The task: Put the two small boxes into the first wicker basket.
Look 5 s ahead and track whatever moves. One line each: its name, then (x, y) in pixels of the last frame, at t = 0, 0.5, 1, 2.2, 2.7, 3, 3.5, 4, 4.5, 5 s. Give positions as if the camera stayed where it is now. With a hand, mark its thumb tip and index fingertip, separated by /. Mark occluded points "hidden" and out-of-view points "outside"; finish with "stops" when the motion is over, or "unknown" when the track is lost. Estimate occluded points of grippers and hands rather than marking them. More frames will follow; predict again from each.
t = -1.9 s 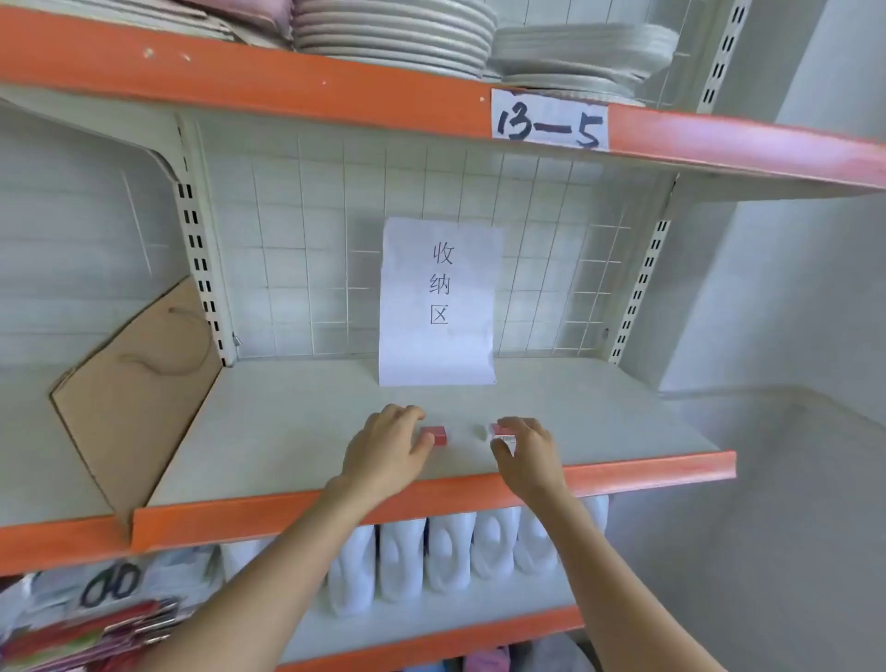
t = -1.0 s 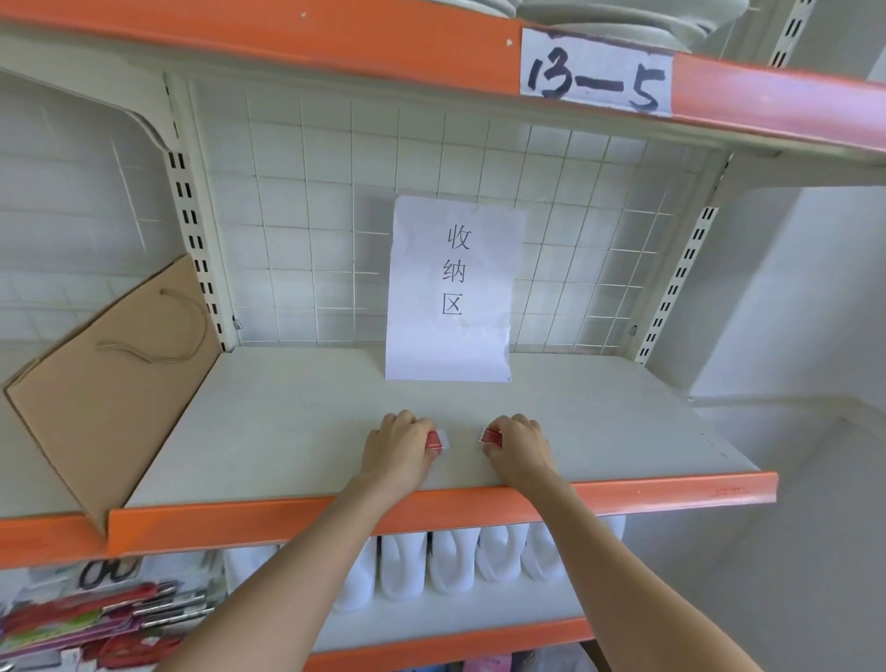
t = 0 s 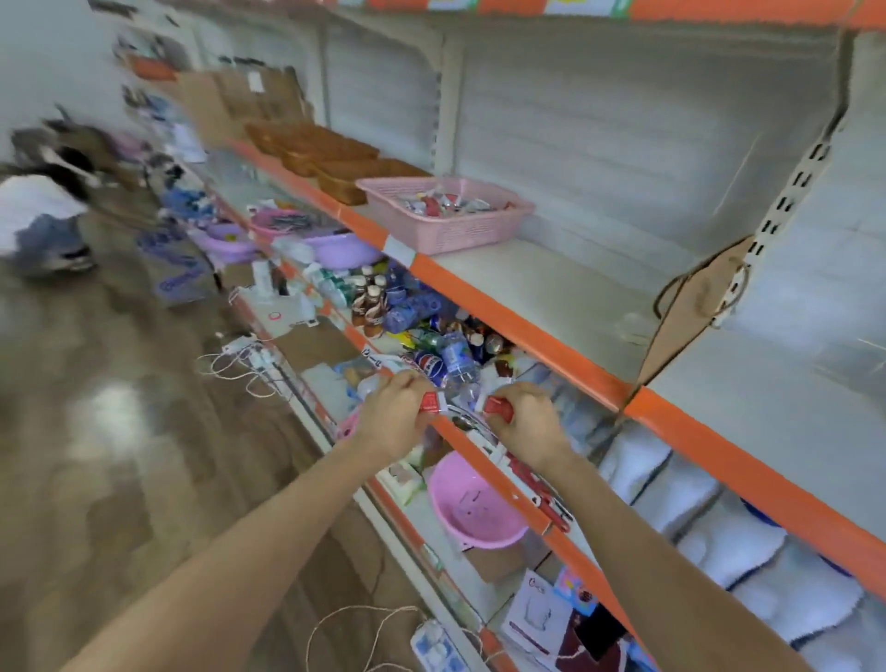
small red and white box: (432, 402) (188, 387) (129, 392) (96, 283) (61, 246) (80, 234) (113, 196) (142, 179) (189, 147) (232, 115)
small red and white box: (496, 407) (277, 377) (206, 372) (151, 279) (114, 247) (128, 234) (148, 196) (173, 182) (213, 156) (248, 111)
left hand: (429, 405)/(431, 382) (189, 390)/(190, 373) (125, 396)/(125, 382) (94, 282)/(92, 281) (56, 244)/(60, 245) (76, 234)/(81, 233) (110, 196)/(112, 194) (142, 180)/(145, 178) (189, 150)/(196, 150) (236, 118)/(241, 119)
right hand: (490, 408)/(491, 394) (272, 381)/(273, 370) (199, 375)/(202, 369) (148, 279)/(150, 280) (110, 246)/(115, 248) (123, 236)/(129, 239) (148, 197)/(151, 199) (172, 185)/(172, 185) (213, 158)/(216, 160) (248, 111)/(257, 116)

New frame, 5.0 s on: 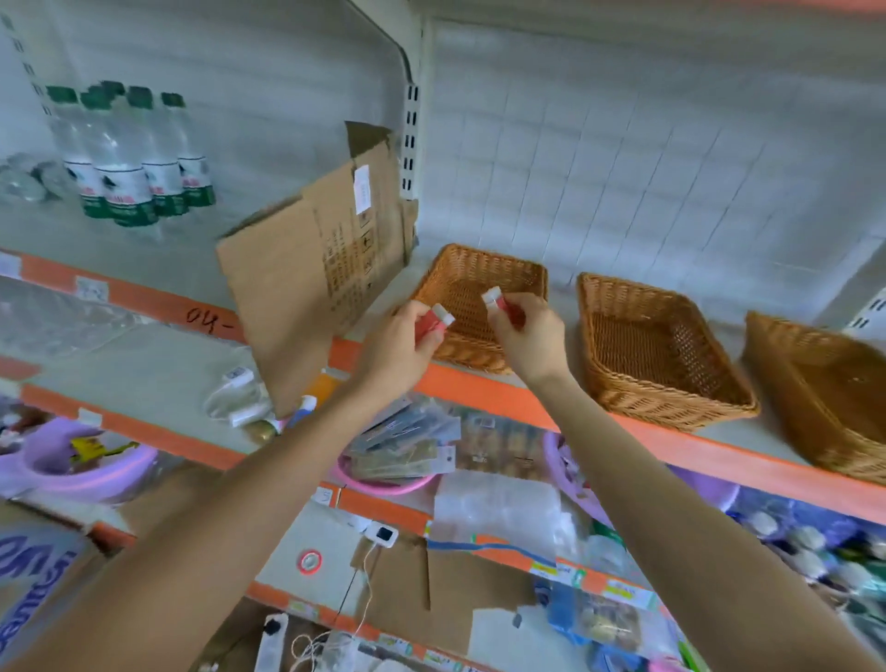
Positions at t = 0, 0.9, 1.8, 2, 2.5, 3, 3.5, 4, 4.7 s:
small red and white box: (432, 321) (482, 265) (484, 270) (480, 271) (481, 278) stops
small red and white box: (503, 306) (520, 277) (524, 288) (523, 292) (513, 275) (511, 279) (511, 281) (496, 286) (496, 289)
left hand: (438, 325)/(430, 315) (480, 273)/(481, 248) (486, 278)/(483, 257) (484, 276)/(484, 258) (483, 281)/(483, 261) (483, 274)/(488, 269) (470, 274)/(479, 277) (467, 275)/(474, 277) (461, 271)/(471, 278)
right hand: (493, 304)/(497, 305) (520, 286)/(518, 262) (529, 293)/(514, 272) (512, 279)/(509, 275) (505, 283)/(511, 260) (510, 284)/(506, 268) (511, 285)/(507, 269) (498, 283)/(495, 283) (502, 289)/(504, 291)

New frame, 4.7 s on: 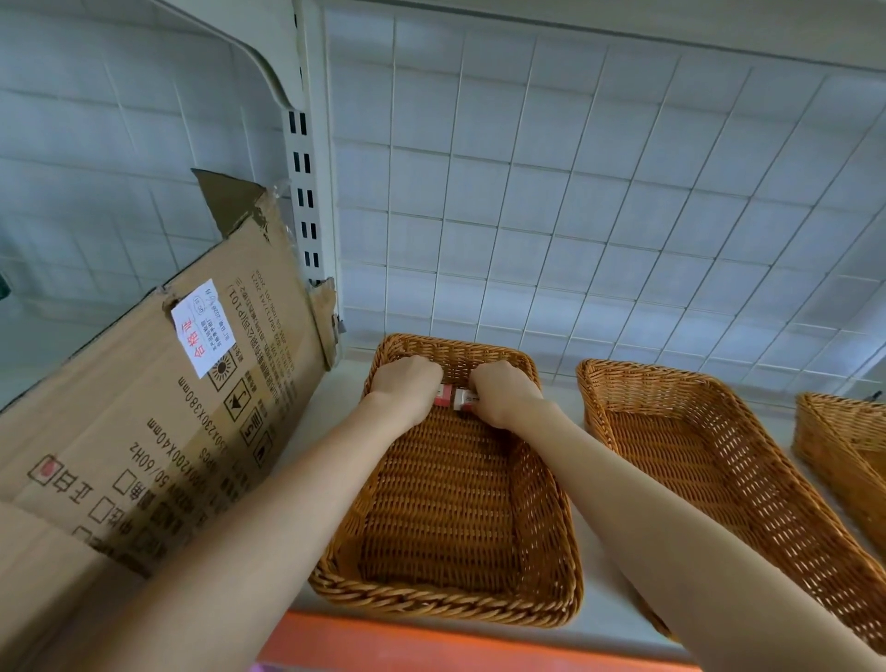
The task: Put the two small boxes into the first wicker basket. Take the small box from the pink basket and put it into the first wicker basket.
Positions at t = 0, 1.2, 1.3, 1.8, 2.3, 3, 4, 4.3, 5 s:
left hand: (411, 378)/(426, 380) (417, 382)/(429, 380) (417, 382)/(429, 379) (432, 385)/(435, 361) (586, 424)/(570, 398) outside outside outside outside
right hand: (473, 395)/(477, 400) (476, 392)/(469, 388) (475, 393)/(470, 389) (494, 376)/(489, 362) (637, 432)/(643, 403) outside outside outside outside

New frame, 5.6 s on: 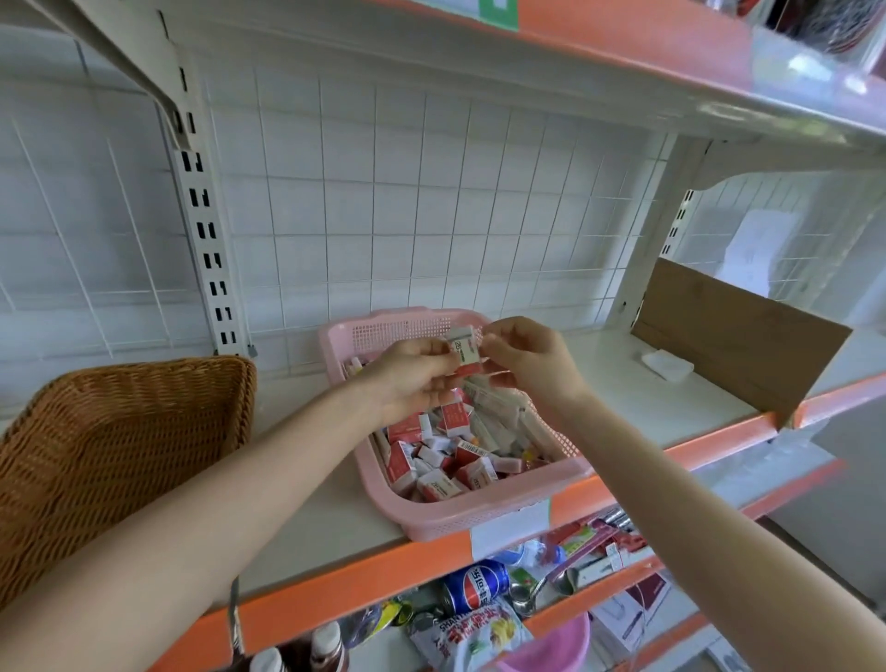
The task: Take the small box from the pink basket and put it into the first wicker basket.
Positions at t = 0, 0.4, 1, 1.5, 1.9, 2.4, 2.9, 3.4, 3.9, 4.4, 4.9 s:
small red and white box: (465, 352) (472, 354) (505, 373) (505, 375) (499, 376) (432, 368) outside outside outside outside outside
small red and white box: (478, 474) (478, 474) (484, 473) (488, 450) (453, 382) (357, 381) outside hidden hidden outside outside
left hand: (461, 366)/(467, 357) (470, 368)/(471, 363) (480, 465)/(494, 447) (485, 436)/(479, 434) (436, 378)/(450, 374) (373, 389)/(359, 380) outside unknown
right hand: (483, 340)/(482, 342) (463, 378)/(464, 352) (507, 387)/(502, 370) (505, 390)/(502, 381) (505, 389)/(495, 377) (429, 374)/(445, 398) (18, 481)/outside outside outside outside outside

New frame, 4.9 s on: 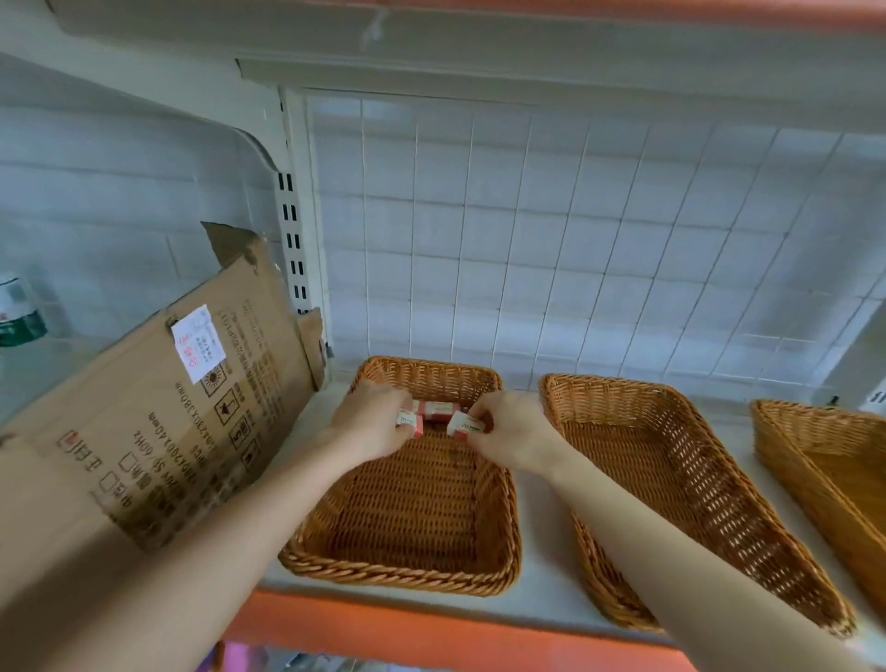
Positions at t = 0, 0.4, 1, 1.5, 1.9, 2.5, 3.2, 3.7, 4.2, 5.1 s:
small red and white box: (465, 425) (443, 424) (445, 424) (444, 430) (442, 429) (431, 430) (429, 423) (432, 423) (416, 423) hidden
left hand: (414, 416)/(411, 401) (403, 420)/(400, 425) (396, 410)/(399, 415) (393, 408)/(393, 423) (402, 411)/(396, 419) (396, 413)/(393, 413) (396, 410)/(396, 402) (405, 409)/(401, 405) (498, 430)/(485, 413) outside
right hand: (466, 425)/(465, 416) (443, 424)/(454, 421) (445, 423)/(452, 412) (446, 431)/(450, 421) (449, 429)/(450, 420) (446, 424)/(445, 423) (442, 418)/(442, 414) (453, 407)/(445, 397) (543, 424)/(548, 404) outside

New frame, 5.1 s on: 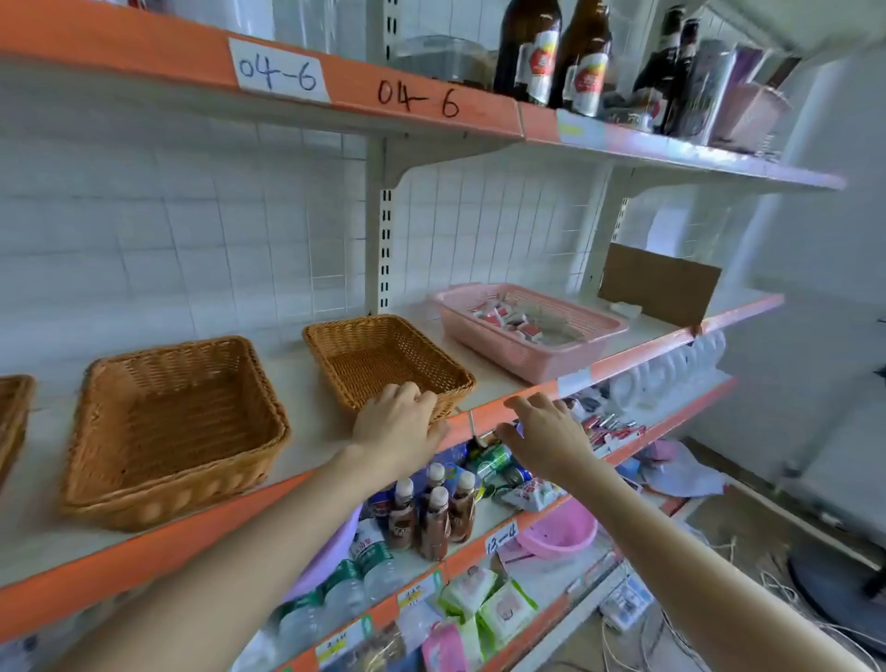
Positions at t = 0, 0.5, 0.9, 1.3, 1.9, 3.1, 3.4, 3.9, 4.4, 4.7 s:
small red and white box: hidden hidden hidden hidden (534, 304) (504, 306) (517, 305) (523, 304) (484, 318) (414, 351)
small red and white box: hidden hidden hidden hidden hidden (531, 307) (550, 306) (560, 311) (524, 316) (453, 343)
left hand: (448, 412)/(431, 396) (540, 355)/(525, 346) (529, 312)/(518, 307) (521, 311)/(511, 307) (531, 308)/(524, 286) (507, 306)/(495, 292) (520, 303)/(509, 289) (527, 303)/(515, 286) (489, 317)/(473, 302) (418, 350)/(398, 332)
right hand: (500, 419)/(505, 395) (594, 355)/(595, 338) (578, 309)/(575, 300) (532, 325)/(537, 328) (537, 302)/(538, 308) (528, 302)/(533, 304) (544, 297)/(535, 298) (556, 322)/(553, 316) (514, 310)/(510, 314) (460, 367)/(443, 349)

